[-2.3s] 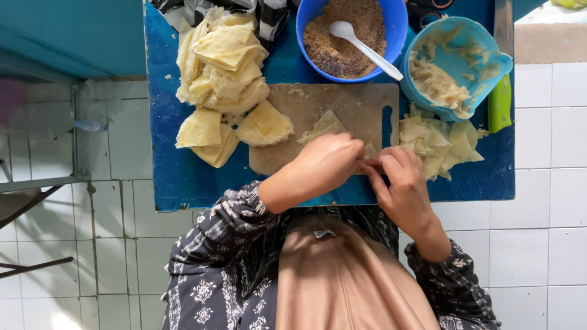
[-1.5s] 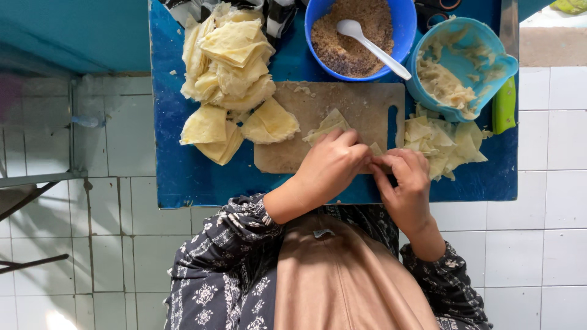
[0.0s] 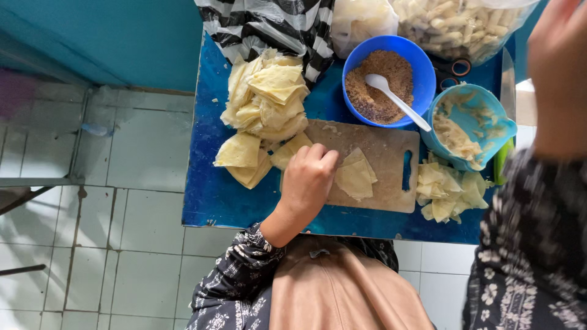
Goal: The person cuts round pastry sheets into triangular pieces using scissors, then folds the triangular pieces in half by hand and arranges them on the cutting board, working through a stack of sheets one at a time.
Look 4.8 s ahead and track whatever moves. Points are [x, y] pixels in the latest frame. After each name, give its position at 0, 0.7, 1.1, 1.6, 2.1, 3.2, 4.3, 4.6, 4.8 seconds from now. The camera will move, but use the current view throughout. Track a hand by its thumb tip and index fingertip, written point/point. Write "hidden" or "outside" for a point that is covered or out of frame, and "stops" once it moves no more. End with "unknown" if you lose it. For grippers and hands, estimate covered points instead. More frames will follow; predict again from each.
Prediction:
white plastic spoon: [395, 99] [395, 99] [396, 99] [388, 82] [398, 73] [413, 85] [410, 209] [416, 206] [435, 173]
thin pastry wrapper: [354, 181] [379, 193] stops
left hand: [333, 163]/[333, 160] [346, 166]/[343, 165] [371, 197]/[364, 192] [370, 192]/[367, 192] [365, 195]/[364, 193] [366, 198]/[367, 192] [372, 196]/[372, 186] [374, 197]/[375, 186] [376, 197]/[377, 186]
right hand: [526, 28]/[529, 25] [405, 219]/[396, 206] [427, 126]/[444, 111] [396, 93]/[398, 89] [432, 67]/[423, 73] [461, 83]/[446, 88] [452, 234]/[454, 225] [466, 224]/[459, 218] [492, 189]/[472, 187]

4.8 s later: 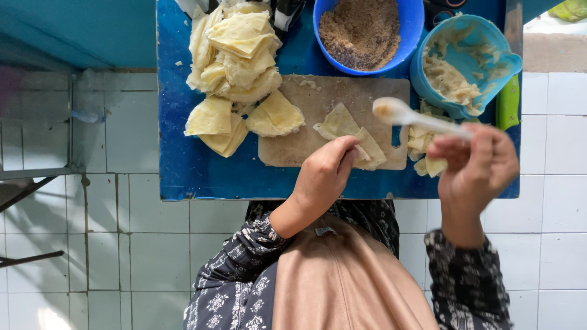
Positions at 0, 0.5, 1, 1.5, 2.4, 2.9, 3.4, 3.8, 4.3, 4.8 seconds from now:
white plastic spoon: [424, 122] [374, 16] stops
left hand: [354, 153]/[355, 140] [357, 152]/[353, 150] [360, 153]/[355, 148] [354, 157]/[358, 149] [351, 156]/[349, 153] [358, 158]/[353, 153] [354, 165]/[359, 156] [355, 161]/[355, 153] [360, 163]/[368, 147] [356, 161]/[369, 133]
right hand: [484, 130]/[462, 131] [395, 106]/[406, 106] [380, 151]/[380, 140] [374, 164]/[370, 151] [368, 153]/[374, 147] [369, 159]/[371, 154] [371, 157]/[375, 154] [367, 163]/[368, 154] [369, 166]/[371, 156] [368, 160]/[370, 148]

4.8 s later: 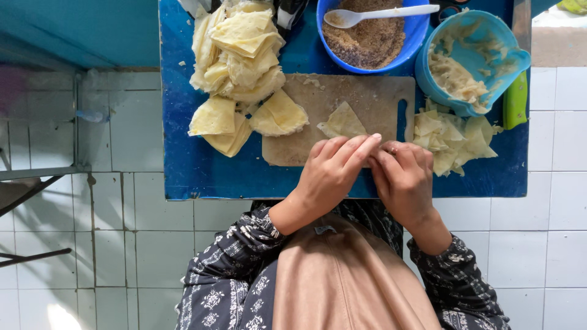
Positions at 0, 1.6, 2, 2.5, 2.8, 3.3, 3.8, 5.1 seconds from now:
white plastic spoon: [380, 14] [380, 14] [381, 11] [369, 7] [376, 13] [391, 125] [357, 161] [370, 28]
thin pastry wrapper: [342, 123] [342, 123] [342, 123] [342, 123] [342, 123] [342, 123] [331, 137] [329, 130]
left hand: [361, 161]/[374, 133] [327, 120]/[319, 112] [332, 120]/[331, 110] [338, 127]/[335, 103] [329, 130]/[323, 117] [318, 139]/[313, 134] [317, 142]/[317, 133] [322, 135]/[319, 132]
right hand: [373, 160]/[375, 148] outside [409, 7]/[419, 1] outside outside [428, 124]/[415, 121] [376, 195]/[367, 182] [345, 136]/[351, 135]

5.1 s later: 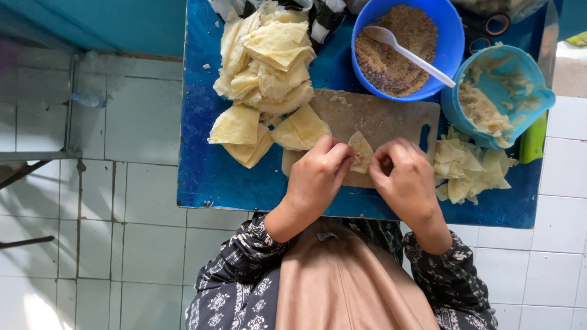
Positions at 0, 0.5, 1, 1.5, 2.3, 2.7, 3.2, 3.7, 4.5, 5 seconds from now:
thin pastry wrapper: [360, 153] [357, 151] [355, 149] [360, 147] [358, 144] [358, 146] [358, 158] [356, 167] [350, 143] hidden
left hand: [353, 158]/[350, 155] [350, 159]/[347, 155] [339, 171]/[344, 163] [352, 157]/[349, 151] [353, 160]/[347, 157] [351, 148]/[346, 144] [345, 177]/[353, 165] [351, 171]/[361, 146] [307, 154]/[308, 127] [316, 168]/[314, 147]
right hand: [373, 159]/[380, 159] [364, 157]/[371, 149] [364, 175]/[358, 162] [363, 161]/[368, 159] [365, 156]/[368, 153] [363, 161]/[364, 152] [366, 174]/[368, 164] [361, 172]/[364, 160] [359, 154]/[355, 138] unknown

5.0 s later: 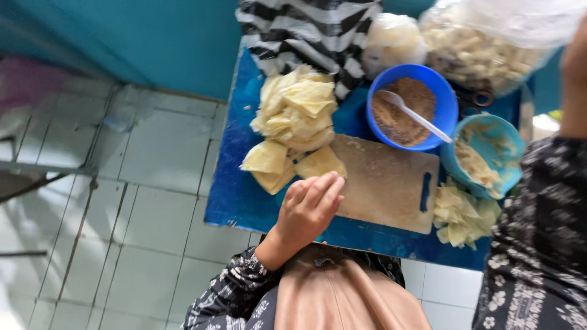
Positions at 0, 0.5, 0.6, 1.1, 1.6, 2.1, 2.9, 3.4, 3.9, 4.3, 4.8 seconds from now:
small stack of yellow pastry wrappers: [264, 158] [264, 158] [260, 159] [277, 150] [340, 185] [345, 191] [342, 203] [320, 183] [338, 199] [340, 197] [338, 210]
thin pastry wrapper: hidden hidden hidden hidden hidden [381, 179] [366, 203] [357, 179] [366, 179] stops
left hand: [336, 196]/[336, 178] [251, 167]/[242, 147] [240, 168]/[232, 147] [244, 187]/[266, 173] [321, 182]/[340, 158] [345, 183]/[354, 167] [357, 199]/[355, 190] [330, 176]/[330, 166] [319, 188]/[342, 169] [335, 193]/[343, 172] [348, 206]/[353, 198]

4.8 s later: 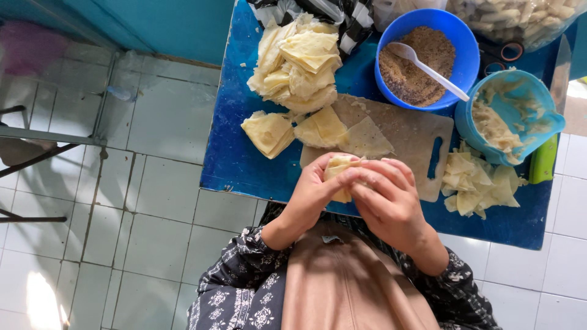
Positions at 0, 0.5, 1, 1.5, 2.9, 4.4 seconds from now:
small stack of yellow pastry wrappers: [339, 176] [341, 165] [341, 144] [340, 162] [346, 160] [329, 173]
thin pastry wrapper: hidden [369, 166] [363, 140] stops
left hand: [348, 170]/[356, 161] [357, 165]/[351, 155] [352, 144]/[343, 135] [317, 149]/[344, 128] [313, 146]/[345, 128] [321, 165]/[332, 142]
right hand: [365, 186]/[360, 181] [377, 158]/[376, 154] [371, 137]/[378, 135] [344, 166]/[352, 157] [431, 162]/[449, 147] [438, 152]/[425, 142]

